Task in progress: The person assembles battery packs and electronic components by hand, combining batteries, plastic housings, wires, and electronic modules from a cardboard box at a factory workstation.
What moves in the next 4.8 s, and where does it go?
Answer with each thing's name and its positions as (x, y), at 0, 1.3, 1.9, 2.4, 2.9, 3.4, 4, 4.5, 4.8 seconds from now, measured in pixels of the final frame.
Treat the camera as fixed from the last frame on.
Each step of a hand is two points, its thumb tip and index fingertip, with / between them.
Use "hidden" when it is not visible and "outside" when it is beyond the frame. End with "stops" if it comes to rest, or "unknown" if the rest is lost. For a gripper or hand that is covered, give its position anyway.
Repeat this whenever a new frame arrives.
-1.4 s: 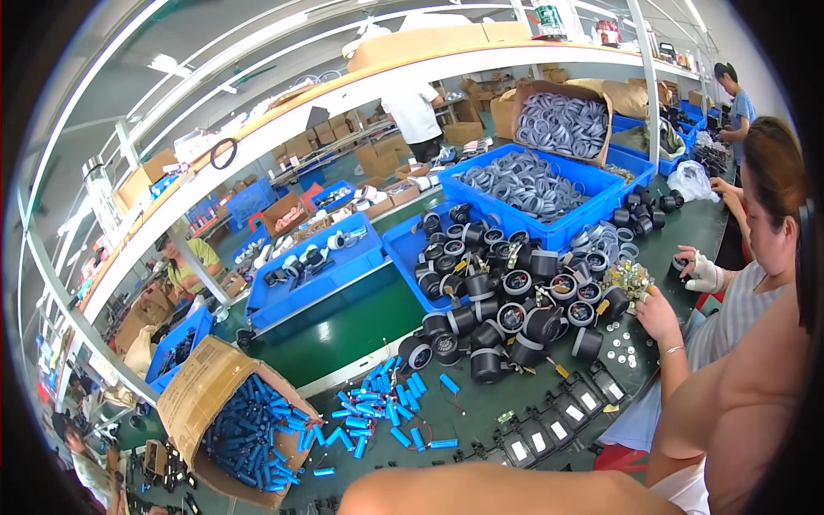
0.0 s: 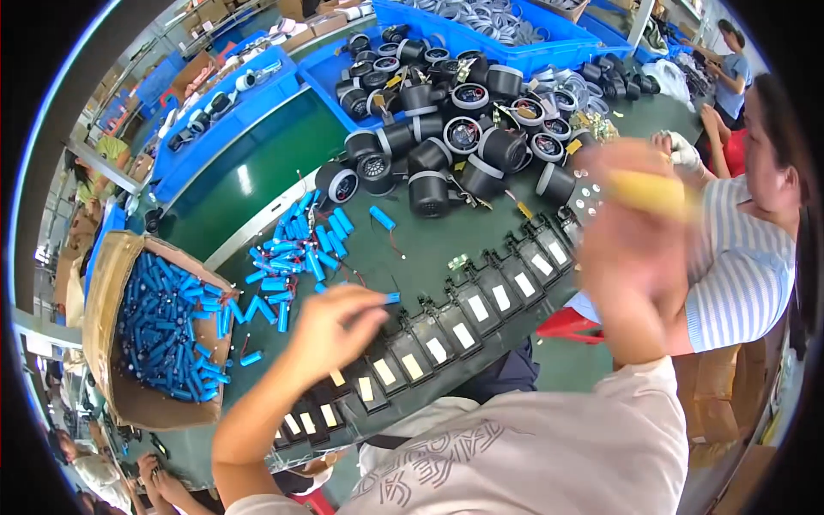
black cylindrical fan head with grey rim: (429, 194) (429, 194) (411, 202) (407, 211) (414, 215) (414, 237) (410, 243) (403, 243) (396, 209)
blue battery with wire lead: (381, 218) (569, 239) (522, 256) (478, 272) (436, 286) (490, 286) (475, 310) (472, 305) (438, 278)
black plastic housing with adhesive pad: (461, 331) (461, 331) (461, 331) (461, 331) (461, 331) (461, 331) (461, 331) (461, 331) (432, 268)
left hand: (378, 316)/(382, 300) (466, 229)/(468, 220) (388, 229)/(390, 212) (392, 239)/(399, 224) (408, 246)/(416, 232) (411, 290)/(427, 273) (420, 311)/(434, 300) (416, 310)/(429, 300) (389, 282)/(404, 267)
right hand: (557, 313)/(541, 303) (586, 197)/(579, 206) (411, 223)/(413, 212) (408, 236)/(410, 228) (438, 273)/(433, 247) (477, 291)/(482, 269) (474, 315)/(481, 309) (421, 272)/(397, 232) (401, 240)/(393, 195)

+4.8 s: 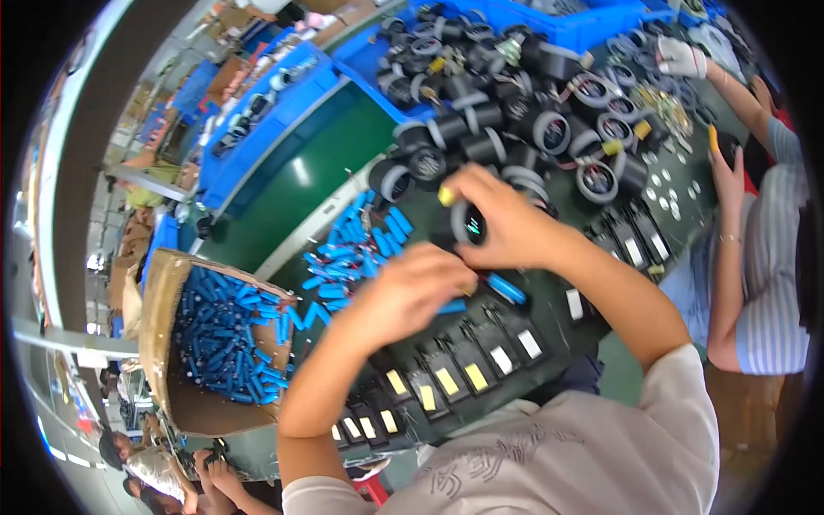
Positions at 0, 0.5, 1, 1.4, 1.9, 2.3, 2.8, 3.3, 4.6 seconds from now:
black cylindrical fan head with grey rim: (461, 224) (430, 185) (262, 208) (208, 252) (208, 252) (208, 252) (208, 252) hidden hidden
black cylindrical fan head with grey rim: (483, 148) (483, 148) (483, 148) (483, 148) (483, 148) (483, 148) (483, 148) (478, 193) (484, 209)
blue battery with wire lead: (506, 288) (407, 220) (265, 183) (229, 223) (229, 223) (229, 223) (229, 223) hidden hidden
black plastic housing with adhesive pad: (509, 292) (403, 228) (263, 188) (231, 224) (231, 224) (231, 224) (231, 224) hidden hidden
left hand: (452, 292)/(468, 278) (360, 226)/(366, 207) (266, 185)/(261, 174) (324, 170)/(317, 158) (339, 164)/(338, 160) (489, 154)/(489, 146) (493, 222)/(508, 208) (489, 239)/(488, 229) (469, 245)/(475, 229)
right hand: (461, 246)/(449, 199) (416, 204)/(429, 161) (438, 234)/(427, 185) (613, 186)/(781, 229) (559, 184)/(571, 146) (494, 171)/(495, 147) (584, 262)/(578, 259) (521, 251)/(526, 245) (485, 267)/(484, 253)

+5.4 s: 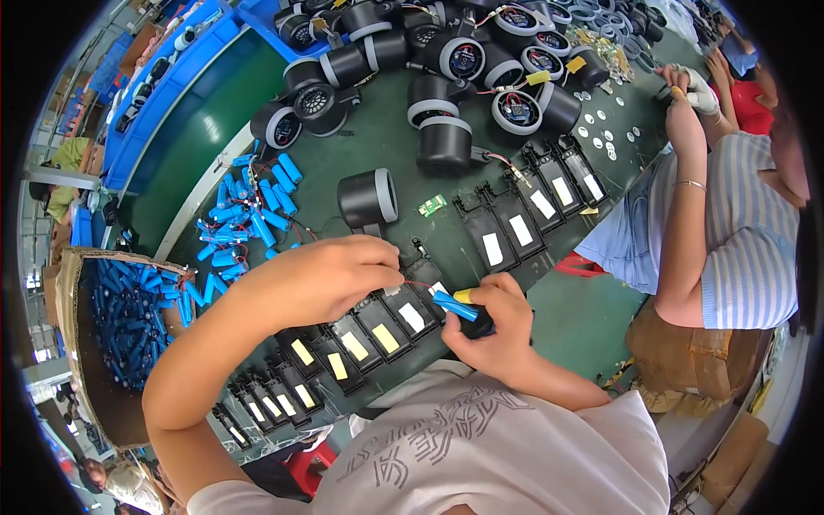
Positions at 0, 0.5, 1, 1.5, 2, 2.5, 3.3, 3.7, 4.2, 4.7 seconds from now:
black cylindrical fan head with grey rim: (367, 198) (368, 188) (342, 193) (226, 169) (179, 163) (142, 179) stops
blue battery with wire lead: (455, 305) (437, 299) (426, 280) (283, 196) (193, 143) (159, 151) stops
blue battery with wire lead: (342, 263) (342, 263) (342, 263) (342, 263) (342, 263) hidden hidden (481, 193) (478, 207) (476, 222)
black plastic housing with adhesive pad: (431, 286) (432, 293) (427, 285) (276, 193) (187, 138) (154, 150) stops
left hand: (367, 291)/(394, 282) (364, 275)/(388, 266) (390, 253)/(394, 243) (379, 190)/(376, 181) (173, 142)/(178, 118) (290, 105)/(308, 92) (480, 154)/(486, 135) (416, 170)/(420, 150) (417, 175)/(423, 156) (411, 185)/(409, 168)
right hand: (453, 313)/(466, 299) (445, 307)/(455, 282) (414, 195)/(414, 132) (451, 127)/(469, 65) (499, 163)/(511, 125) (321, 243)/(322, 233) (528, 188)/(521, 180) (441, 171)/(444, 161) (440, 174)/(439, 165) (450, 228)/(441, 185)

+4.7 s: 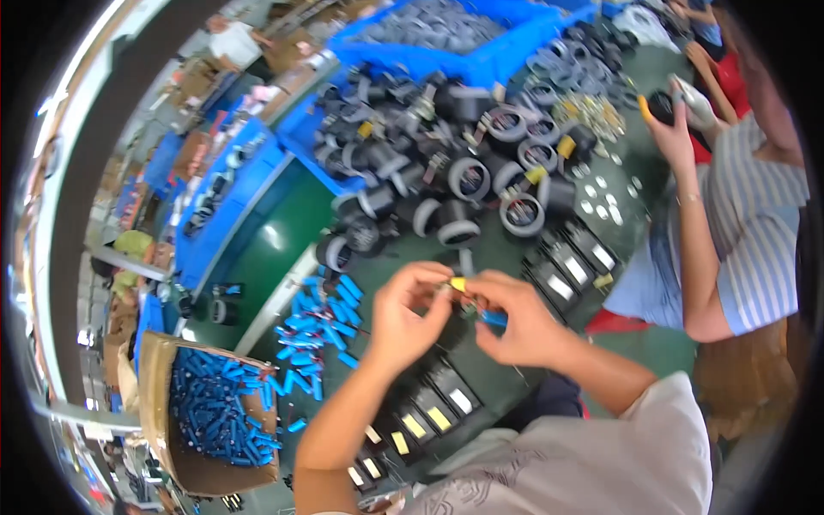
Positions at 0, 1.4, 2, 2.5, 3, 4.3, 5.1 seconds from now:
black cylindrical fan head with grey rim: (451, 264) (427, 255) (265, 288) (236, 290) stops
black cylindrical fan head with grey rim: (363, 237) (363, 237) (363, 237) (363, 237) hidden (402, 293) (462, 274)
blue battery with wire lead: (493, 318) (433, 317) (286, 260) (241, 260) stops
blue battery with wire lead: (369, 360) (369, 360) (369, 360) (375, 358) (465, 305) hidden (556, 315)
black plastic housing with adhesive pad: hidden (439, 316) (281, 251) (241, 261) stops
left hand: (448, 292)/(444, 279) (382, 339)/(409, 323) (247, 258)/(253, 241) (314, 246)/(316, 222) (393, 228)/(391, 214) (422, 313)/(425, 300) (497, 304)/(521, 287)
right hand: (482, 322)/(468, 291) (409, 283)/(416, 229) (416, 273)/(413, 241) (393, 366)/(395, 359) (477, 281)/(467, 274) (439, 307)/(442, 303) (537, 311)/(548, 309)

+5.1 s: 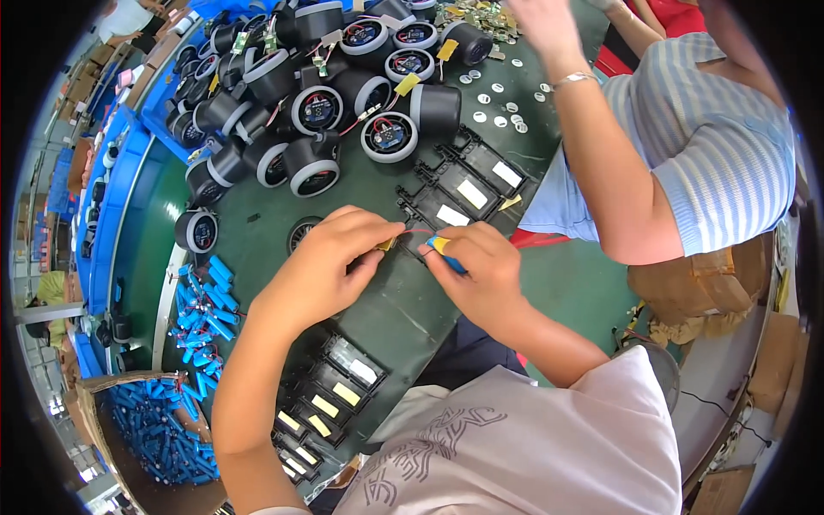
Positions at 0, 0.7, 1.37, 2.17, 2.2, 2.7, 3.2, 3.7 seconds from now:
black cylindrical fan head with grey rim: (306, 236) (287, 265) (261, 275) (115, 289) (109, 301) stops
black cylindrical fan head with grey rim: (197, 230) (197, 230) (197, 230) (197, 230) (197, 230) (193, 206) (219, 223) (244, 241)
blue battery with wire lead: (451, 259) (405, 284) (356, 311) hidden hidden hidden hidden hidden
blue battery with wire lead: hidden hidden hidden (232, 288) (232, 288) (276, 240) (307, 239) hidden
black plastic housing with adhesive pad: (431, 245) (392, 280) (350, 317) (109, 268) stops
left hand: (375, 255)/(399, 230) (368, 288)/(391, 263) (305, 338)/(321, 321) (147, 248)/(137, 223) (158, 238)/(148, 213) (196, 190)/(200, 192) (221, 270)/(207, 245) (280, 271)/(277, 250)
right hand: (429, 254)/(441, 250) (405, 249)/(369, 215) (302, 276)/(273, 224) (260, 310)/(261, 299) (264, 307)/(263, 299) (308, 239)/(311, 235) (310, 226)/(318, 219) (346, 228)/(349, 225)

